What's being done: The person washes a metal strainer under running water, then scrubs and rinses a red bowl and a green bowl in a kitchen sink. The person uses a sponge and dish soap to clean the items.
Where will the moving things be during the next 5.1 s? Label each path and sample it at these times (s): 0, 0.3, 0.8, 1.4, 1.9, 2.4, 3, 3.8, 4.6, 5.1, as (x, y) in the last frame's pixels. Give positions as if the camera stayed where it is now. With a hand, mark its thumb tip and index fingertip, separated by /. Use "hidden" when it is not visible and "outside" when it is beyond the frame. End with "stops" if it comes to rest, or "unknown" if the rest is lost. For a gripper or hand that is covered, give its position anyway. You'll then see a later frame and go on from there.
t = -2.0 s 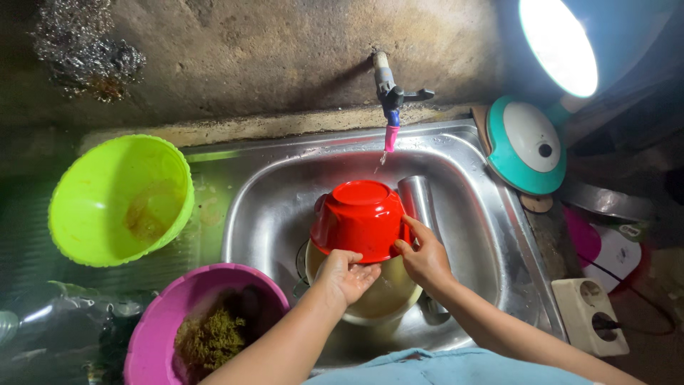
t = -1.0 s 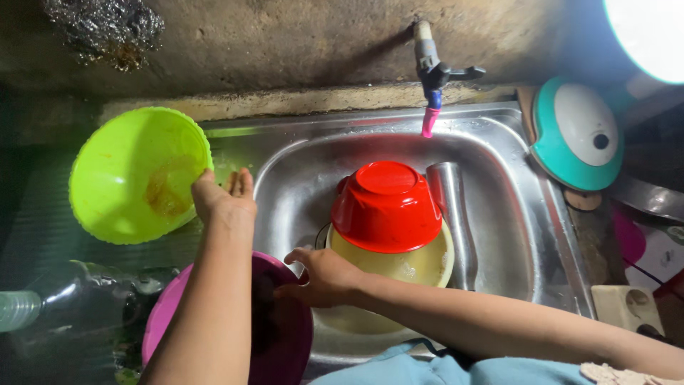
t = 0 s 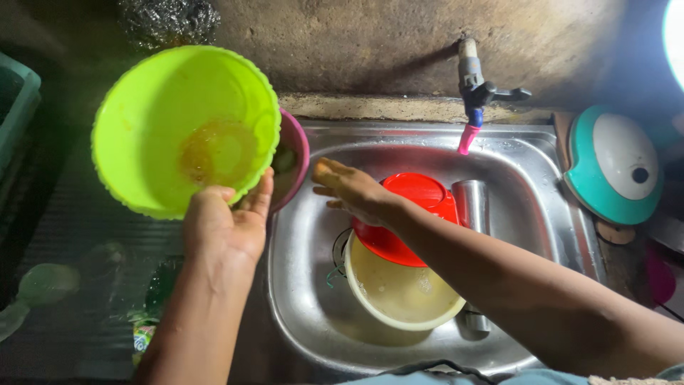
lime green plastic bowl: (186, 132) (294, 189) (335, 280) (329, 291) (337, 294) stops
green dish soap packet: (143, 340) (143, 340) (143, 340) (160, 378) (162, 365) (161, 361) (155, 370) (338, 253) (377, 236) (356, 255)
olive green scrubbing sponge: (263, 189) (257, 180) (246, 165) stops
left hand: (232, 187)/(223, 160) (295, 269)/(303, 250) (316, 333)/(318, 327) (227, 349)/(226, 338) (216, 374)/(211, 351) (219, 346)/(220, 342) (210, 383)/(212, 369) (312, 243)/(321, 237) (367, 229)/(375, 214) (368, 240)/(366, 228)
right hand: (319, 166)/(319, 160) (409, 148)/(360, 162) (396, 268)/(394, 247) (376, 266)/(384, 245) (334, 280)/(330, 262) (328, 281)/(322, 272) (330, 275)/(326, 264) (362, 227)/(339, 237) (379, 211)/(370, 190) (378, 220)/(373, 212)

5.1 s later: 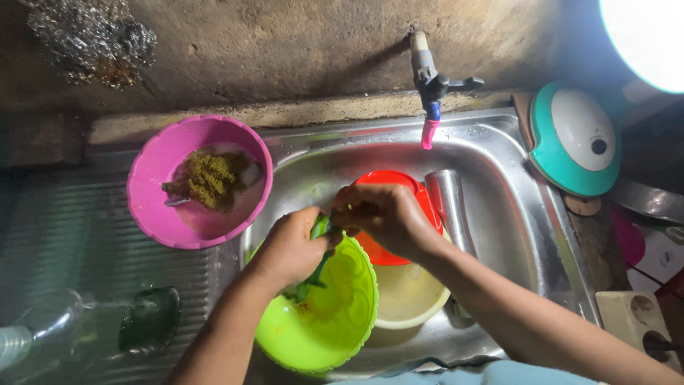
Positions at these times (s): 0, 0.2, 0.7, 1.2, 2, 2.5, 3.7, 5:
red plastic bowl: (391, 214) (391, 214) (391, 214) (388, 199) (394, 196) (399, 194) (403, 193) (417, 236)
green dish soap packet: (313, 257) (270, 270) (236, 277) stops
left hand: (336, 238)/(333, 226) (292, 264)/(284, 248) (313, 242)/(315, 224) (395, 220)/(411, 218) (400, 205)/(408, 197) (402, 205)/(410, 198) (396, 199)/(401, 192) (395, 174)/(417, 182)
right hand: (341, 218)/(336, 210) (362, 221)/(366, 217) (419, 226)/(416, 215) (462, 224)/(455, 208) (452, 225)/(441, 191) (450, 223)/(437, 199) (461, 219)/(450, 195) (432, 231)/(425, 197)

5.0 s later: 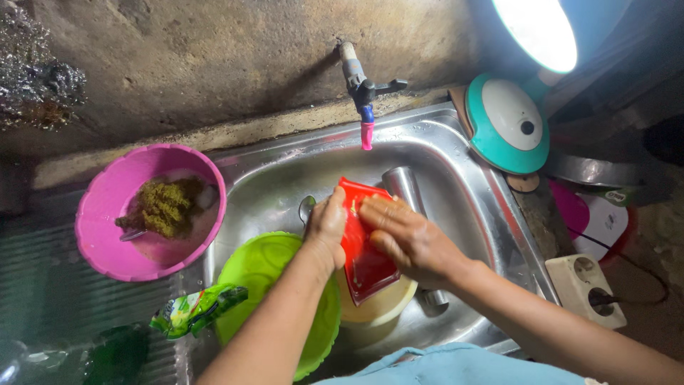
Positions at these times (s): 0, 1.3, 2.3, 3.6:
red plastic bowl: (369, 241) (379, 261) (347, 255) (372, 262)
olive green scrubbing sponge: (164, 206) (164, 206) (137, 213) (371, 206)
left hand: (337, 186)/(361, 190) (344, 200)/(362, 202) (286, 203)/(304, 202) (346, 196)/(363, 202)
right hand: (371, 235)/(359, 204) (315, 197)/(311, 187) (141, 215)/(138, 201) (368, 216)/(374, 197)

